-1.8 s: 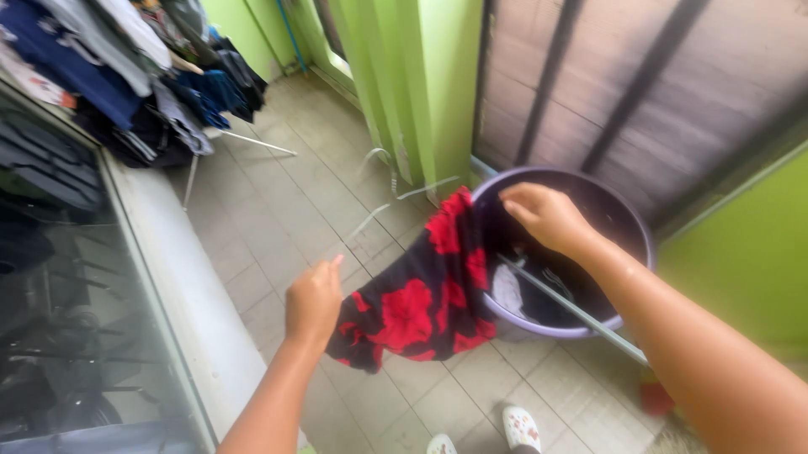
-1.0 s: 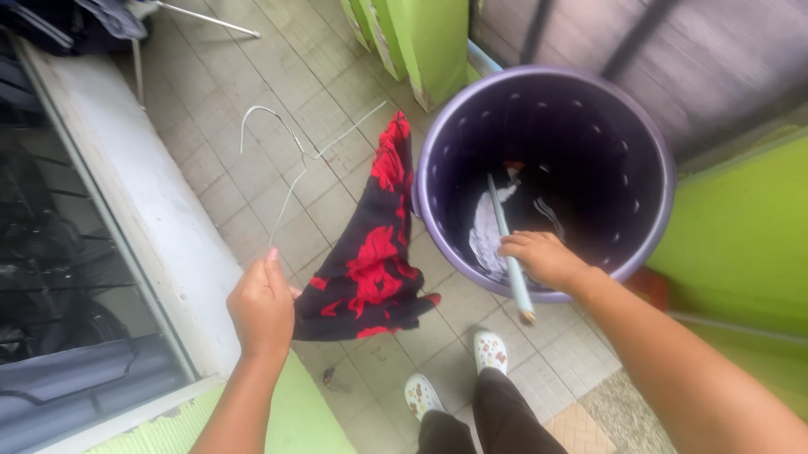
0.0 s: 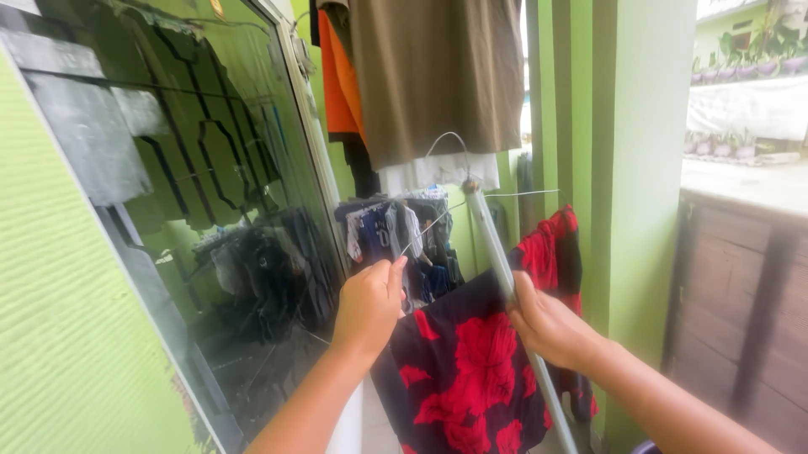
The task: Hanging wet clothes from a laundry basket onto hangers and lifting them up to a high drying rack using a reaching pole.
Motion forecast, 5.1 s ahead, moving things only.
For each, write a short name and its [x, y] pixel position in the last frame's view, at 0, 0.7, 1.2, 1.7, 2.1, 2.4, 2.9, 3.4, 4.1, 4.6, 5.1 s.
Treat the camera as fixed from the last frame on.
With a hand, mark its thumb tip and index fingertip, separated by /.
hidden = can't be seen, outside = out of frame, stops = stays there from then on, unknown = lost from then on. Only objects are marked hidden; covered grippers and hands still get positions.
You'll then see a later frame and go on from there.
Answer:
black cloth with red flowers: [486, 359] [334, 278] [363, 139] [465, 35] outside outside outside outside outside hidden hidden
thin wire hanger: [467, 202] [350, 9] outside outside outside outside outside hidden hidden hidden hidden
metal reaching pole: [524, 328] [379, 229] [377, 88] [412, 17] outside outside outside outside [656, 177] outside [768, 369]
left hand: [405, 262]/[395, 291] [477, 277]/[462, 278] [433, 98]/[431, 105] outside [317, 69]/[268, 36] [293, 35]/outside [305, 26]/outside [317, 64]/[273, 23] [545, 143]/[544, 116] [714, 373]/[715, 359] outside
right hand: [512, 311]/[514, 283] [408, 152]/[421, 123] [436, 137]/[447, 92] [445, 172]/[457, 139] [428, 31]/outside outside outside outside [636, 26]/[642, 31] outside outside

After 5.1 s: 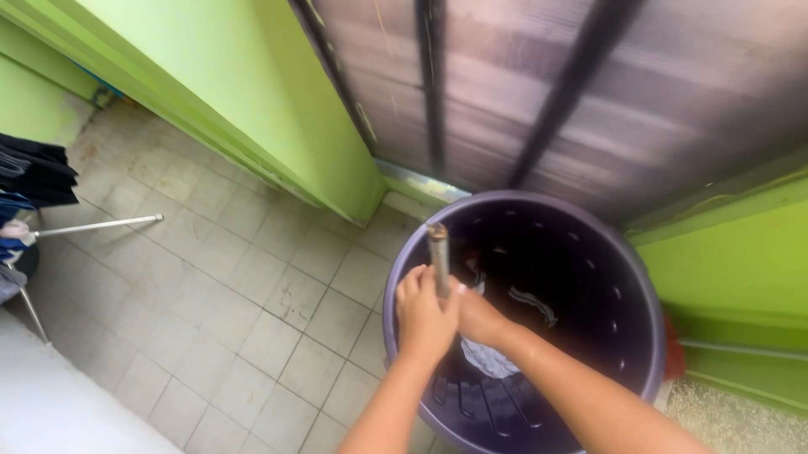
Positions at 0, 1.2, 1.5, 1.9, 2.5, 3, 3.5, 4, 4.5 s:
metal reaching pole: [442, 277] [389, 281] hidden hidden hidden hidden hidden hidden hidden
white Springfield T-shirt: [489, 353] [480, 356] [485, 321] outside outside outside outside outside outside
left hand: [464, 291]/[440, 263] [416, 306]/[388, 297] [451, 374]/[439, 344] [485, 433]/[462, 375] outside outside outside [536, 437]/[422, 423] outside
right hand: [435, 297]/[432, 279] [481, 361]/[476, 354] [536, 362]/[518, 343] unknown

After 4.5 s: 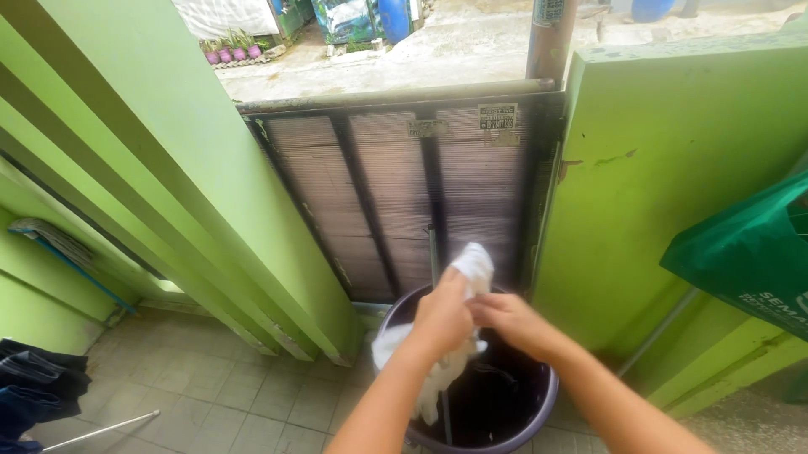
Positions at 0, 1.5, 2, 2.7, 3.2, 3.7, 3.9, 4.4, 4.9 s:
white Springfield T-shirt: [442, 334] [540, 304] [503, 271] [455, 299] [543, 342] [626, 402] outside outside outside
left hand: [463, 306]/[470, 280] [604, 321]/[598, 303] [499, 335]/[500, 324] [335, 365]/[339, 369] [527, 374]/[527, 367] [661, 300]/[645, 296] outside outside outside

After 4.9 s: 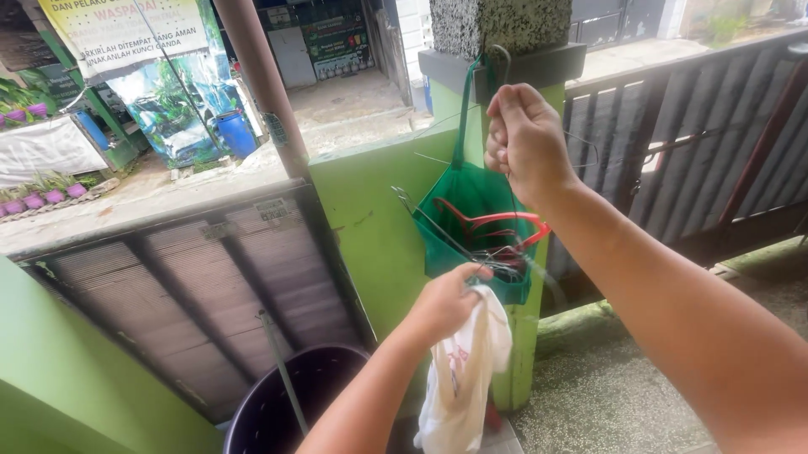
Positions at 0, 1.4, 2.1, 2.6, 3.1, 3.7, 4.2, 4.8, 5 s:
white Springfield T-shirt: [461, 366] outside outside outside outside outside outside outside outside
thin wire hanger: [511, 126] [223, 351] outside outside outside [49, 433] outside outside outside
left hand: [476, 298]/[477, 262] outside/[37, 431] outside outside outside outside outside outside outside
right hand: [499, 94]/[491, 114] [199, 353]/[198, 350] outside outside outside [1, 412]/[30, 418] outside outside outside

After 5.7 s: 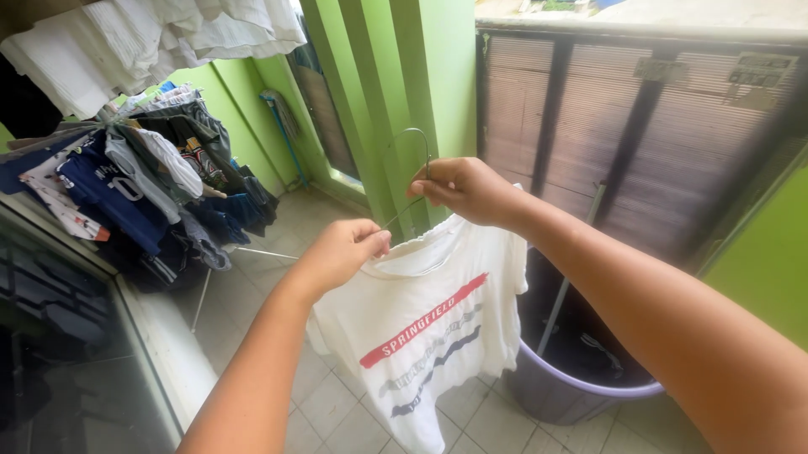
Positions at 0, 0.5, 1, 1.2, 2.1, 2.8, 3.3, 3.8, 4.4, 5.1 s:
metal reaching pole: [558, 296] [558, 296] [570, 260] [569, 261] [518, 218] outside hidden hidden hidden hidden
white Springfield T-shirt: [423, 328] [438, 297] [472, 252] [480, 250] [475, 260] [206, 34] hidden hidden hidden hidden
thin wire hanger: [424, 199] [433, 227] [458, 235] [463, 233] [454, 158] hidden hidden hidden hidden hidden
left hand: [387, 238]/[384, 253] [406, 267]/[400, 276] [442, 265]/[437, 275] [446, 263]/[442, 273] [423, 201]/[415, 218] unknown
right hand: [416, 189]/[411, 192] [512, 226]/[511, 228] [576, 251]/[594, 242] [573, 244]/[585, 238] [485, 213]/[484, 193] outside outside outside unknown

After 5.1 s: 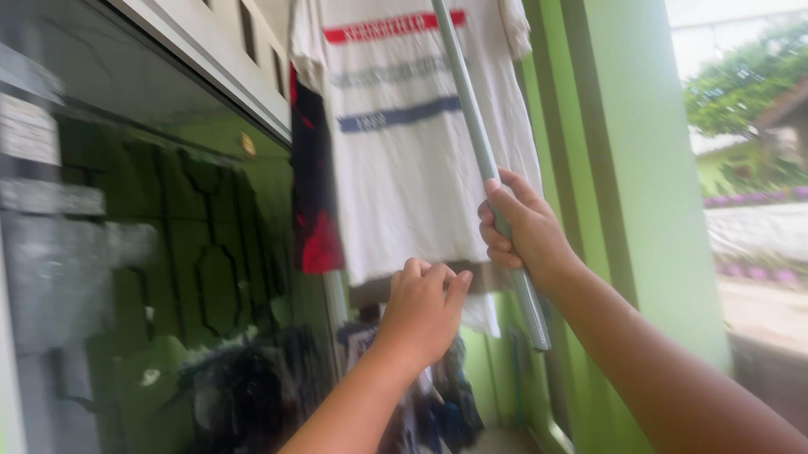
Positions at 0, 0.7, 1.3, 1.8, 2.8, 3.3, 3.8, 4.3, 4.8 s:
metal reaching pole: [489, 170] outside outside outside outside outside outside outside outside
left hand: [467, 277]/[455, 287] outside outside outside outside outside outside outside outside
right hand: [492, 191]/[488, 175] outside outside outside outside outside outside outside outside

